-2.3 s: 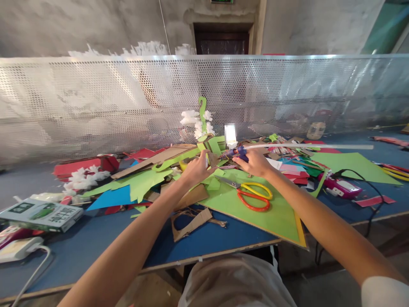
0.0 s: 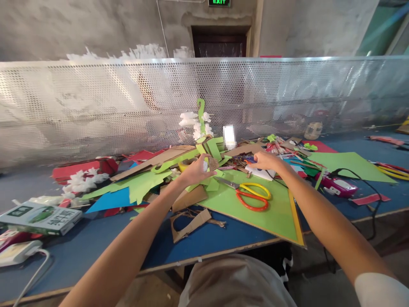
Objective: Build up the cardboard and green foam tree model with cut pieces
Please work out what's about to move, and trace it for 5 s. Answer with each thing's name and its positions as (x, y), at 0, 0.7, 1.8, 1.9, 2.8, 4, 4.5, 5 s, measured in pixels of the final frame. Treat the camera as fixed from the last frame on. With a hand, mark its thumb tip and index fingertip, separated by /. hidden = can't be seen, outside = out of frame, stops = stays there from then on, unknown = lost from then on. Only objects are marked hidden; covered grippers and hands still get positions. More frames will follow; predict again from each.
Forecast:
small green foam piece: (213, 185) (213, 185) (228, 160) (227, 161) (222, 162) (222, 162) (221, 162) (222, 167)
left hand: (216, 173)/(209, 157) (212, 170)/(206, 156) (217, 172)/(211, 154) (217, 172)/(212, 154) (221, 173)/(216, 154) (226, 171)/(214, 174) (225, 168)/(213, 174) (225, 177)/(214, 177)
right hand: (249, 166)/(258, 167) (217, 192)/(211, 181) (224, 160)/(228, 159) (224, 160)/(228, 159) (220, 165)/(225, 158) (220, 162)/(223, 163) (219, 170)/(220, 165) (219, 176)/(220, 166)

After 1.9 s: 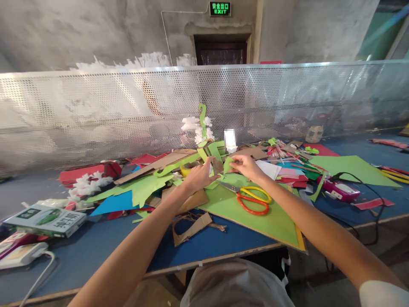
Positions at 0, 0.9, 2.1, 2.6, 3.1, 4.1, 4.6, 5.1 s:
blue hot glue gun: (248, 164) (248, 164) (248, 164) (248, 164) (248, 164) (249, 164) (249, 164) (253, 152)
small green foam piece: (228, 165) (223, 166) (223, 166) (222, 166) (223, 170) (216, 196) stops
left hand: (218, 175)/(213, 158) (222, 177)/(217, 158) (227, 175)/(215, 178) (225, 172)/(214, 178) (226, 181)/(215, 180) (197, 161)/(193, 160) (193, 158)/(191, 155) (196, 162)/(192, 159)
right hand: (225, 164)/(229, 163) (221, 168)/(226, 161) (221, 166)/(224, 167) (220, 174)/(221, 168) (220, 179)/(221, 170) (236, 163)/(236, 168) (245, 168)/(256, 173) (248, 153)/(251, 155)

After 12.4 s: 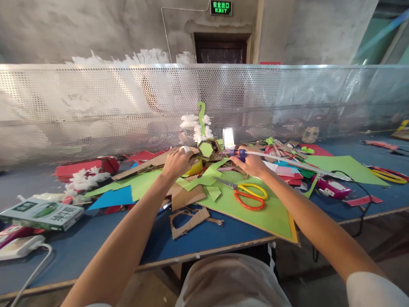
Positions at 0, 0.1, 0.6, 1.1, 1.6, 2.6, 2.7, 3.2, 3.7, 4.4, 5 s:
cardboard and green foam model: (206, 149) (207, 150) (207, 150) (209, 152) (209, 152) (211, 156) (211, 156) (211, 156) (214, 158) stops

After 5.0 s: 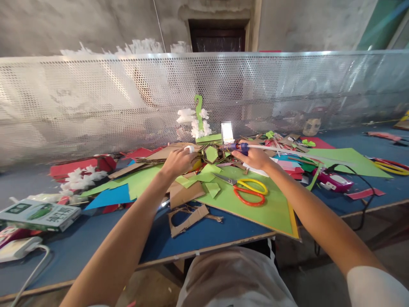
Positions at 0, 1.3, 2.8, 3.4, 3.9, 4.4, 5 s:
blue hot glue gun: (240, 148) (239, 148) (246, 144) (249, 157) stops
right hand: (232, 152)/(241, 153) (231, 152)/(239, 154) (240, 159)/(246, 158) (246, 165)/(256, 165) (244, 162)/(253, 162) (216, 200)/(210, 189) (215, 198)/(210, 192)

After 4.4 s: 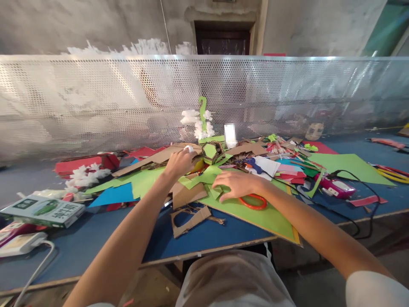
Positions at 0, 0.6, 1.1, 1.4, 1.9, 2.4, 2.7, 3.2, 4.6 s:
small green foam piece: (215, 191) (215, 191) (215, 191) (215, 191) (215, 191) (216, 191) (222, 162) (226, 153) (224, 154)
right hand: (218, 201)/(212, 190) (217, 199)/(213, 193) (218, 198)/(214, 191) (220, 197)/(216, 190) (220, 198)/(216, 193) (221, 197)/(215, 192) (228, 170)/(222, 165) (229, 159)/(225, 154) (228, 159)/(224, 154)

